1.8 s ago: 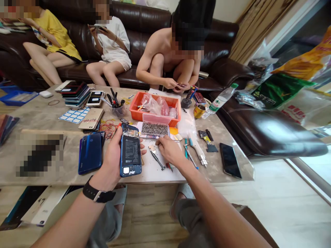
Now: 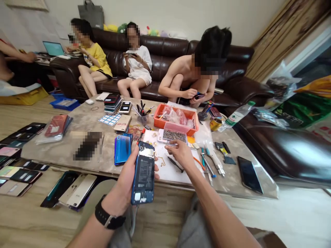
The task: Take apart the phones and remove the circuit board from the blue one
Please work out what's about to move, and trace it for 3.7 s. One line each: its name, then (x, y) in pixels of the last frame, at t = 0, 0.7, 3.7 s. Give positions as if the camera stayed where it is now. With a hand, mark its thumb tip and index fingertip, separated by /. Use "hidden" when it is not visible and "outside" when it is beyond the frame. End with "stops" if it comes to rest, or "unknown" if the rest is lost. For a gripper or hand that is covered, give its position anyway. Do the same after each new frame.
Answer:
blue phone with open back: (144, 174) outside outside
metal pry blade with taped grip: (170, 145) (202, 224) (155, 178)
left hand: (138, 148)/(155, 158) (151, 218)/outside (127, 214)/(144, 201)
right hand: (166, 146)/(169, 144) (197, 216)/(194, 193) (156, 172)/(155, 170)

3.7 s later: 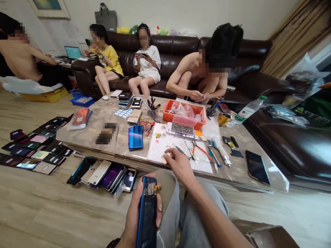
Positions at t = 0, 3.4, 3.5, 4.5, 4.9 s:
blue phone with open back: (148, 214) (146, 187) (147, 189) (151, 233) outside
metal pry blade with taped grip: (165, 159) (155, 148) (155, 148) (169, 197) (181, 221)
left hand: (143, 180)/(156, 175) (138, 177)/(153, 172) (138, 176)/(153, 172) (148, 186)/(154, 180) (162, 194)/(166, 188)
right hand: (165, 156)/(164, 155) (153, 127)/(154, 126) (154, 130)/(155, 129) (162, 193)/(165, 200) (171, 212)/(172, 223)

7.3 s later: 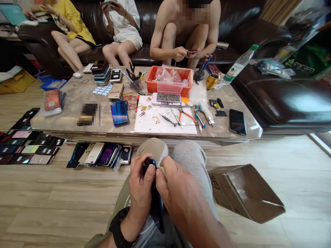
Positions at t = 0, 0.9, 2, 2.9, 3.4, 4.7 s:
metal pry blade with taped grip: (160, 169) (165, 171) (166, 170) (167, 171) (167, 165) (172, 174)
left hand: (152, 164)/(152, 157) (147, 157)/(152, 154) (144, 158)/(151, 155) (152, 161)/(153, 156) (155, 159)/(156, 155) (156, 161)/(159, 158)
right hand: (164, 171)/(159, 181) (165, 162)/(161, 171) (160, 165)/(160, 179) (165, 168)/(162, 181) (166, 163)/(161, 173) (169, 172)/(165, 182)

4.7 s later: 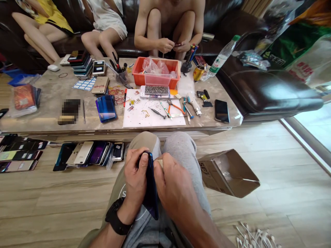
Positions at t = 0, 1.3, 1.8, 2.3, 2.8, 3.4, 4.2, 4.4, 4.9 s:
blue phone with open back: (151, 186) (152, 183) (142, 188) (146, 191) (144, 196) (165, 216) (168, 207) stops
metal pry blade with taped grip: (160, 163) (162, 160) (155, 176) (154, 176) (153, 181) (174, 196) (176, 185) (175, 183) (173, 180)
left hand: (145, 153)/(149, 151) (146, 153)/(149, 149) (150, 179)/(146, 153) (137, 165)/(148, 160) (135, 165)/(147, 173) (158, 174)/(167, 187) (163, 173)/(166, 188) stops
right hand: (158, 163)/(155, 172) (159, 158)/(157, 168) (155, 175)/(150, 186) (156, 175)/(148, 186) (154, 175)/(151, 194) (174, 191)/(170, 204) (175, 181)/(172, 193) (174, 180)/(171, 192) (173, 179)/(169, 188)

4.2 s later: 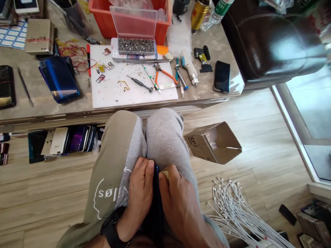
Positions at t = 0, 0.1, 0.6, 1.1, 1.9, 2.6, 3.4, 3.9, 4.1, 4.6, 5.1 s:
blue phone with open back: (156, 198) (156, 198) (154, 200) (155, 213) (141, 215) (142, 215) (156, 239) (151, 233) (151, 233) (148, 227) (148, 222)
metal pry blade with taped grip: (164, 174) (164, 173) (161, 169) (165, 180) (157, 208) (157, 211) (165, 198) (154, 187) (154, 190) (155, 199) (156, 208)
left hand: (150, 161)/(155, 176) (149, 161)/(154, 175) (149, 162)/(153, 177) (148, 168)/(156, 181) (148, 208)/(149, 186) (152, 209)/(152, 191) (148, 188)/(157, 187) (147, 182)/(153, 188) stops
right hand: (164, 171)/(160, 184) (163, 170)/(159, 182) (161, 168)/(158, 178) (165, 176)/(166, 189) (158, 205)/(153, 220) (158, 214)/(153, 235) (159, 196)/(163, 217) (152, 186)/(152, 197) (152, 189)/(151, 199) (154, 200)/(151, 212) (155, 204)/(152, 218)

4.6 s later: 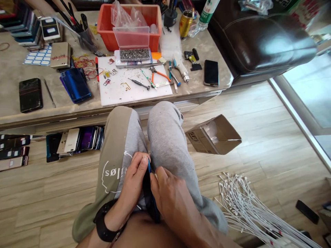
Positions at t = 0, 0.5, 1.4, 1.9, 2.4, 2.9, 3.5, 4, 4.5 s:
blue phone with open back: (150, 191) (150, 187) (152, 188) (151, 187) (152, 189) (153, 188) (151, 183) (153, 187) (154, 187)
metal pry blade with taped grip: (155, 173) (156, 181) (159, 179) (157, 178) (158, 175) (160, 168) (157, 163) (159, 165) (160, 165)
right hand: (155, 175)/(152, 184) (156, 178)/(154, 188) (156, 174)/(156, 188) (157, 173)/(151, 186) (156, 169)/(152, 181) (159, 167)/(158, 181) (157, 161)/(153, 173) (158, 165)/(159, 180) (158, 163)/(158, 179)

